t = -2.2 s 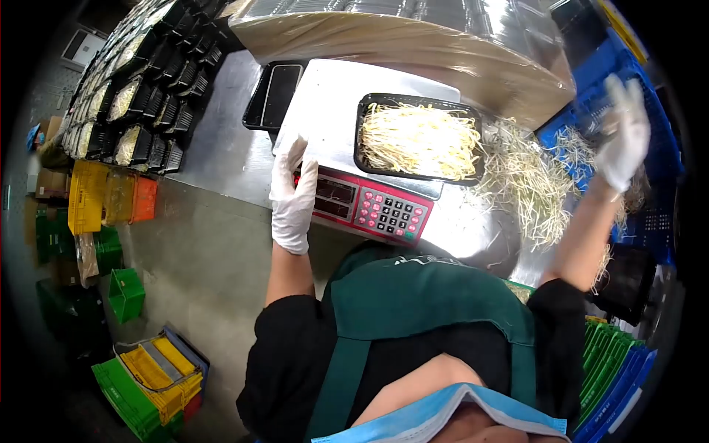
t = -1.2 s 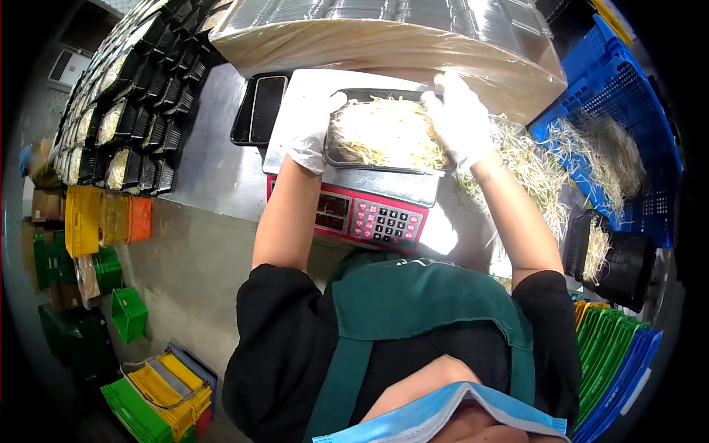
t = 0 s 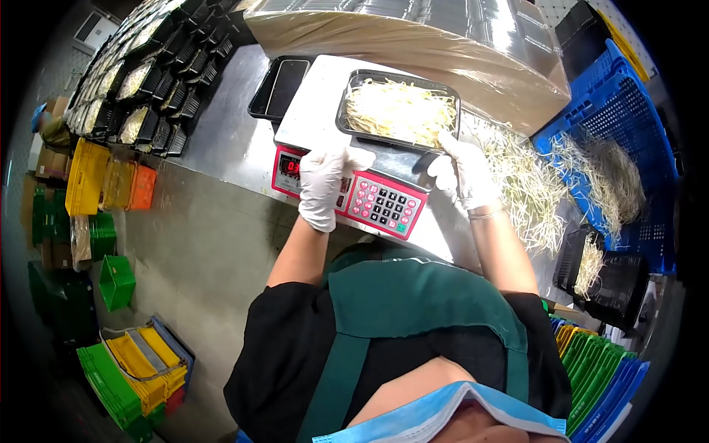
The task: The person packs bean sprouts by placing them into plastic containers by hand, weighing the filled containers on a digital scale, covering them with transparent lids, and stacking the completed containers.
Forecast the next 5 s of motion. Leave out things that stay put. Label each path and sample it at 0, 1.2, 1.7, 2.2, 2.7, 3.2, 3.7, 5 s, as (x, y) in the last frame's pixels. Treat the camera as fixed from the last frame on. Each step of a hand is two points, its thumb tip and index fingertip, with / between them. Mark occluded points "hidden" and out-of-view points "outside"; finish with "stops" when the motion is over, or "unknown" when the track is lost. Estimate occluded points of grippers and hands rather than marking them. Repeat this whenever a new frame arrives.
black tray of bean sprouts: (399, 111) (128, 126) hidden hidden hidden hidden hidden hidden
transparent plastic lid: (399, 109) (125, 125) hidden hidden hidden hidden hidden hidden
black tray of bean sprouts: (583, 266) (583, 266) (583, 266) (597, 262) (561, 228) (389, 109) stops
left hand: (341, 145)/(349, 157) (121, 142)/(123, 141) (223, 113)/(220, 104) (366, 135)/(370, 118) (542, 216)/(531, 173) (347, 105)/(349, 102) (470, 205)/(470, 170) (492, 188)/(498, 167)
right hand: (446, 129)/(427, 146) (495, 201)/(492, 193) (576, 248)/(590, 236) (584, 265)/(586, 272) (557, 269)/(559, 254) (536, 219)/(563, 202) (567, 132)/(575, 129) (550, 137)/(563, 126)

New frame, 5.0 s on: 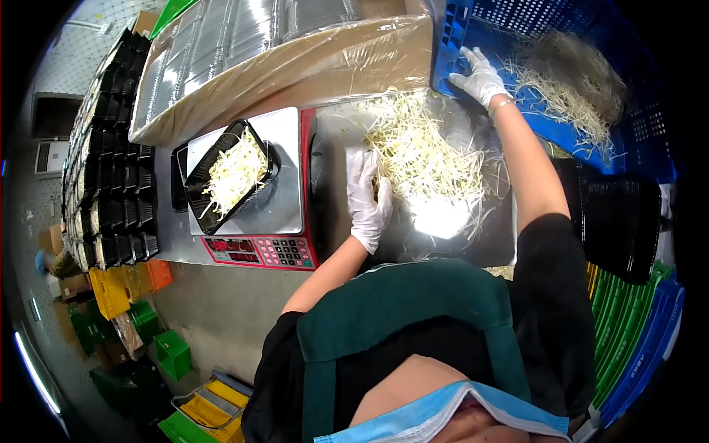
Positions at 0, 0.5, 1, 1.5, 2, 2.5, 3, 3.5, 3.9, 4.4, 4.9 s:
loose pile of bean sprouts: (427, 164) (425, 171) (427, 185) (437, 187) (433, 184) (426, 198) (430, 189) (429, 181) (414, 193) (436, 188) (434, 178)
left hand: (384, 183)/(377, 159) (406, 147)/(403, 139) (389, 124)/(375, 108) (426, 189)/(434, 171) (420, 206)/(417, 155) (393, 233)/(390, 183) (392, 195)/(400, 174) (424, 173)/(434, 158) (389, 243)/(396, 204) (419, 188)/(425, 171) (376, 225)/(390, 199)
right hand: (450, 73)/(464, 49) (396, 127)/(396, 107) (453, 63)/(461, 50) (420, 111)/(417, 96) (446, 184)/(450, 147) (455, 225)/(463, 174) (468, 200)/(465, 171) (439, 164)/(442, 144) (423, 207)/(426, 161) (457, 202)/(451, 168) (469, 197)/(468, 164)

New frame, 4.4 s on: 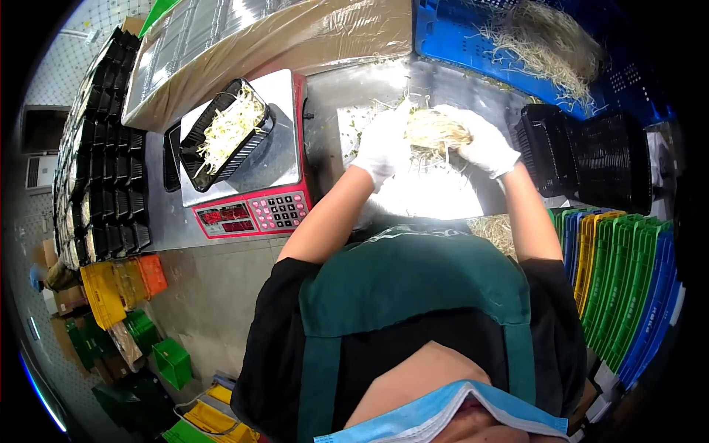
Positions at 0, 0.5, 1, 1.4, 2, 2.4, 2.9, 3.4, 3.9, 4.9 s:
loose pile of bean sprouts: (429, 131) (425, 130) (408, 148) (442, 130) (553, 146) stops
green husks and sprout scraps: hidden (387, 131) (387, 131) (387, 131) (432, 140) (414, 138) (414, 138) (414, 136) (401, 144) (408, 147)
left hand: (412, 126)/(416, 114) (373, 175)/(384, 150) (388, 186)/(377, 149) (383, 191)/(362, 156) (427, 129)/(424, 111) (382, 184)/(382, 158) (375, 183)/(372, 161) (416, 161)/(407, 132) (379, 181)/(386, 162) (387, 198)/(386, 166)
right hand: (450, 143)/(441, 112) (462, 142)/(456, 113) (418, 180)/(418, 133) (445, 139)/(444, 105) (562, 145)/(576, 118) (454, 177)/(468, 134) (455, 122)/(464, 98) (428, 162)/(430, 135) (419, 125)/(422, 106) (446, 193)/(444, 157)

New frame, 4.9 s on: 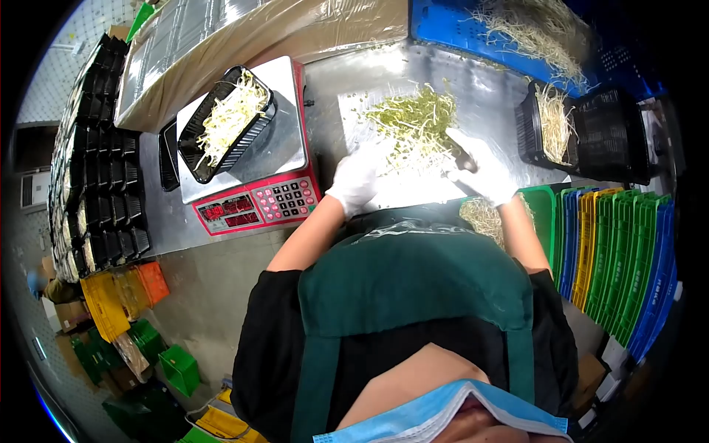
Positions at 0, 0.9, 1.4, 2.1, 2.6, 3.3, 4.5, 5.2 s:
black plastic tray: (548, 125) (548, 125) (548, 125) (553, 121) (433, 124) (425, 123) (432, 119) (378, 124)
loose pile of bean sprouts: (554, 125) (554, 125) (554, 125) (557, 120) (436, 122) (428, 119) (433, 117) (382, 121)
green husks and sprout scraps: (412, 127) (423, 120) (422, 113) hidden hidden hidden hidden hidden
left hand: (395, 179)/(392, 148) (421, 147)/(390, 104) (406, 127)/(370, 94) (496, 200)/(502, 191) (428, 157)/(417, 166) (426, 142)/(427, 143) (435, 143)/(437, 145) (379, 140)/(380, 140)
right hand: (453, 170)/(449, 135) (563, 114)/(569, 98) (448, 115)/(472, 81) (530, 149)/(551, 142) (506, 118)/(516, 99) (535, 113)/(549, 101) (458, 108)/(457, 95) (470, 141)/(469, 117)

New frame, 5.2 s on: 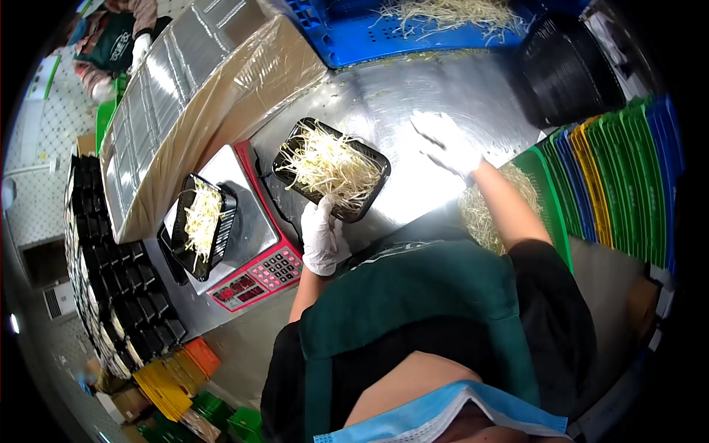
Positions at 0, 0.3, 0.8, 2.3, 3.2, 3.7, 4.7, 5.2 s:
black plastic tray: (331, 169) (381, 149) (439, 134) (500, 82) stops
loose pile of bean sprouts: (331, 167) (381, 146) (436, 132) (514, 99) stops
large clump of bean sprouts: (452, 13) (452, 13) (452, 13) (445, 7) (446, 15) (425, 32) (352, 165) (351, 173)
left hand: (329, 193)/(332, 190) (379, 177)/(383, 168) (437, 153)/(443, 151) (386, 137)/(363, 109) (379, 122)/(365, 100) (418, 19)/(407, 9) (323, 211)/(291, 211) (324, 207)/(301, 201)
right hand: (422, 149)/(412, 125) (519, 199)/(523, 186) (512, 199)/(515, 183) outside outside (411, 2)/(417, 4) (476, 7)/(500, 14) outside

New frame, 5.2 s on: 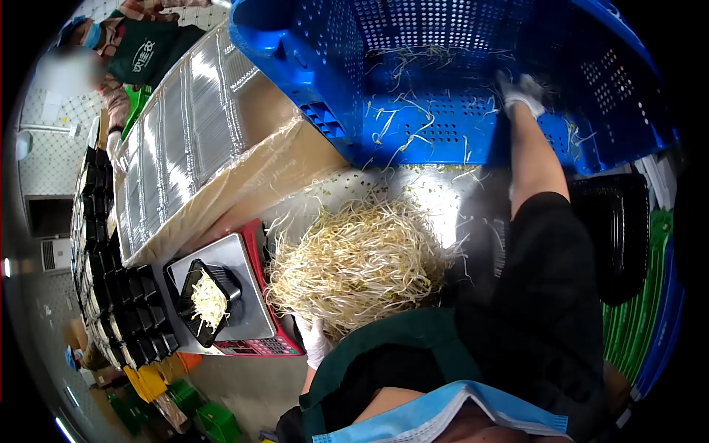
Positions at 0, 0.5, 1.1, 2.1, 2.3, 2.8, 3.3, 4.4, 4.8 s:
black plastic tray: (526, 239) (526, 239) (526, 239) (526, 239) (526, 239) (526, 239) (526, 239) (518, 227) (470, 274)
loose pile of bean sprouts: (535, 242) (535, 242) (535, 242) (535, 242) (535, 242) (535, 242) (535, 242) (524, 220) (472, 273)
large clump of bean sprouts: (354, 266) (353, 268) (348, 283) (356, 280) (359, 284) (361, 295) (361, 295) (356, 264) (328, 274)
left hand: (320, 314)/(300, 297) (318, 311)/(309, 297) (308, 338)/(308, 314) (372, 284)/(365, 248) (363, 293)/(352, 262) (355, 297)/(355, 274) (354, 295)/(352, 274) (375, 299)/(360, 275) (352, 322)/(353, 305)
right hand: (498, 71)/(526, 76) (378, 159)/(367, 120) (466, 277)/(465, 271) (385, 283)/(384, 242) (412, 282)/(408, 260) (465, 340)/(487, 306) (490, 338)/(500, 327) (500, 245)/(511, 237) (385, 248)/(396, 211)

